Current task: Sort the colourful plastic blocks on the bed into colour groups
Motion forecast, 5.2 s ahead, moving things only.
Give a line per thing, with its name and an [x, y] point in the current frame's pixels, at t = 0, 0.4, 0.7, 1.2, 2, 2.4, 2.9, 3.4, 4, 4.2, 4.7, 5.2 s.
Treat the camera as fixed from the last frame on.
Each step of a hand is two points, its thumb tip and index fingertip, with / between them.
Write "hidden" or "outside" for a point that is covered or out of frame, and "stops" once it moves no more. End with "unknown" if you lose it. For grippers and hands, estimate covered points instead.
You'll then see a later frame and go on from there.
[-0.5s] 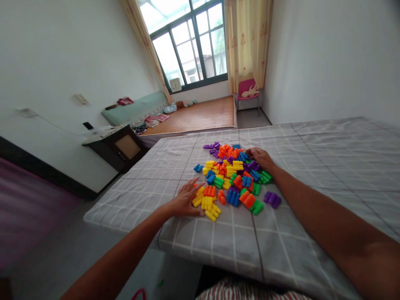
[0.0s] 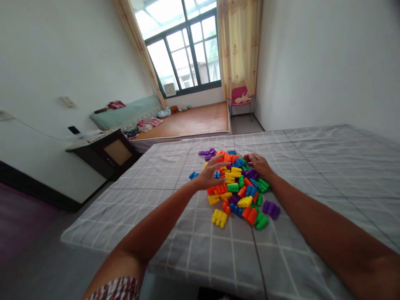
pile of colourful plastic blocks: [235, 186] [234, 184] [235, 183] [234, 181] [229, 178] [221, 177] [221, 177] [221, 177] [221, 177] [221, 177] [221, 177] [218, 175]
left hand: [226, 181]/[228, 165] [211, 150]/[210, 150] [223, 156]/[225, 158] [249, 229]/[260, 215] [225, 181]/[228, 172] [276, 229]/[283, 221] [277, 231]/[284, 222] [273, 226]/[281, 216] [263, 212]/[272, 204] [266, 219]/[272, 208] [275, 231]/[281, 219] [259, 205]/[264, 202]
right hand: [248, 155]/[245, 158] [246, 154]/[243, 158] [247, 155]/[243, 158] [246, 154]/[243, 157] [260, 147]/[255, 152] [265, 151]/[260, 152] [264, 155]/[268, 149] [264, 151]/[267, 146] [263, 150]/[267, 145] [267, 153]/[271, 147] [274, 159]/[275, 154] [237, 166]/[233, 158]

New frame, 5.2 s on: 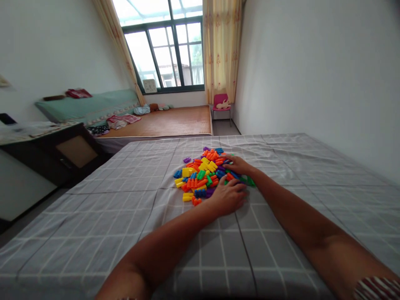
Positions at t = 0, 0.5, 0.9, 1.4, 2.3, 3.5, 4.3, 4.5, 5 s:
pile of colourful plastic blocks: [206, 173] [212, 174] [213, 174] [213, 174] [213, 174] [216, 182] stops
left hand: [245, 199]/[249, 197] [221, 178]/[222, 175] [221, 177]/[221, 174] [219, 181]/[217, 178] [221, 179]/[221, 174] [195, 158]/[201, 159] [180, 165]/[182, 167] stops
right hand: [224, 165]/[219, 158] [246, 151]/[247, 152] [270, 154]/[272, 152] [267, 153]/[269, 149] [258, 156]/[253, 152] [237, 170]/[233, 168] [222, 159]/[219, 160] [228, 163]/[223, 158] [226, 161]/[226, 161]

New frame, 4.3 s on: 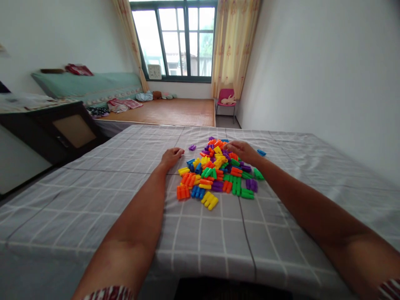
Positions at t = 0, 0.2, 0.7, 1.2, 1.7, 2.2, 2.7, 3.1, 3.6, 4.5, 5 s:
yellow plastic block: hidden hidden hidden hidden [227, 169] [227, 169] [227, 168] [239, 146] [271, 152] stops
left hand: [182, 151]/[184, 154] [182, 151]/[183, 154] [182, 151]/[183, 154] [182, 151]/[182, 154] [182, 151]/[182, 154] [182, 152]/[183, 154] [182, 152]/[183, 155] [183, 151]/[183, 154] [183, 151]/[183, 154] [199, 159]/[198, 158] [202, 160]/[204, 157]
right hand: [228, 148]/[225, 150] [234, 153]/[229, 148] [232, 150]/[232, 151] [234, 153]/[234, 151] [258, 153]/[255, 147] [231, 162]/[225, 156] [227, 164]/[222, 161] [240, 146]/[241, 146] [266, 150]/[268, 153] [261, 148]/[262, 141] [243, 150]/[239, 145]

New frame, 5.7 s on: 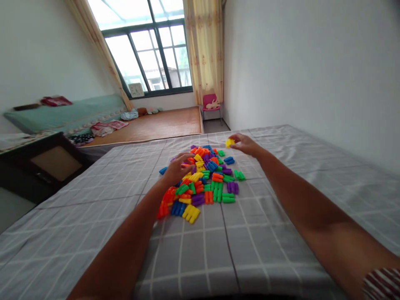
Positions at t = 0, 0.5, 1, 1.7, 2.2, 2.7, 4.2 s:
yellow plastic block: [230, 142] [243, 146] [254, 150] [249, 150] stops
yellow plastic block: hidden hidden [182, 174] [192, 168] [221, 146] [259, 149] [256, 148]
left hand: [195, 167]/[195, 158] [170, 163]/[171, 161] [185, 176]/[189, 172] [193, 173]/[194, 165] [194, 168]/[193, 160] [168, 164]/[168, 161] [176, 165]/[178, 163]

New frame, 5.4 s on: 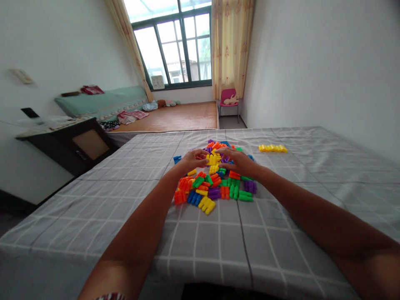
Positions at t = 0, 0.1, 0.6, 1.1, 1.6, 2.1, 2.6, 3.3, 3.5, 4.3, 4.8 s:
yellow plastic block: [212, 159] [215, 160] [267, 153] stops
yellow plastic block: hidden hidden [190, 170] [190, 170] [192, 170] [213, 164] [273, 139] [265, 146] stops
yellow plastic block: hidden hidden hidden hidden hidden hidden hidden hidden [214, 168] [206, 171] [208, 168]
left hand: [209, 162]/[209, 157] [214, 163]/[211, 158] [199, 153]/[198, 150] [196, 156]/[197, 154] [192, 173]/[199, 166] [213, 178]/[220, 150] [195, 151]/[193, 145] [193, 152]/[193, 149] [197, 157]/[200, 155] [208, 163]/[213, 161] [202, 167]/[202, 167]
right hand: [221, 166]/[213, 155] [218, 169]/[210, 157] [271, 155]/[268, 152] [268, 154]/[267, 151] [244, 154]/[243, 153] [216, 179]/[203, 171] [269, 143]/[269, 136] [265, 147]/[262, 142] [264, 143]/[263, 131] [225, 167]/[220, 167] [227, 158]/[225, 160]

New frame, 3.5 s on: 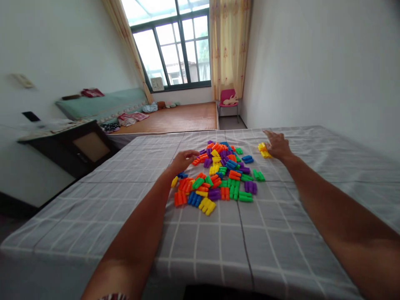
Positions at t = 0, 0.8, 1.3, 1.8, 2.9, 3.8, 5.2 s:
yellow plastic block: [214, 169] [207, 172] [208, 169] [217, 157] [274, 153] stops
yellow plastic block: hidden hidden hidden hidden [210, 170] [222, 164] [281, 158]
left hand: [197, 158]/[200, 156] [208, 164]/[213, 162] [202, 168]/[203, 168] [218, 162]/[212, 160] [198, 161]/[200, 160] [213, 161]/[214, 151] [187, 155]/[191, 153]
right hand: [264, 143]/[263, 131] [225, 168]/[220, 167] [227, 159]/[225, 160] [220, 165]/[214, 155] [275, 152]/[272, 151] [226, 162]/[226, 159] [210, 161]/[207, 159]

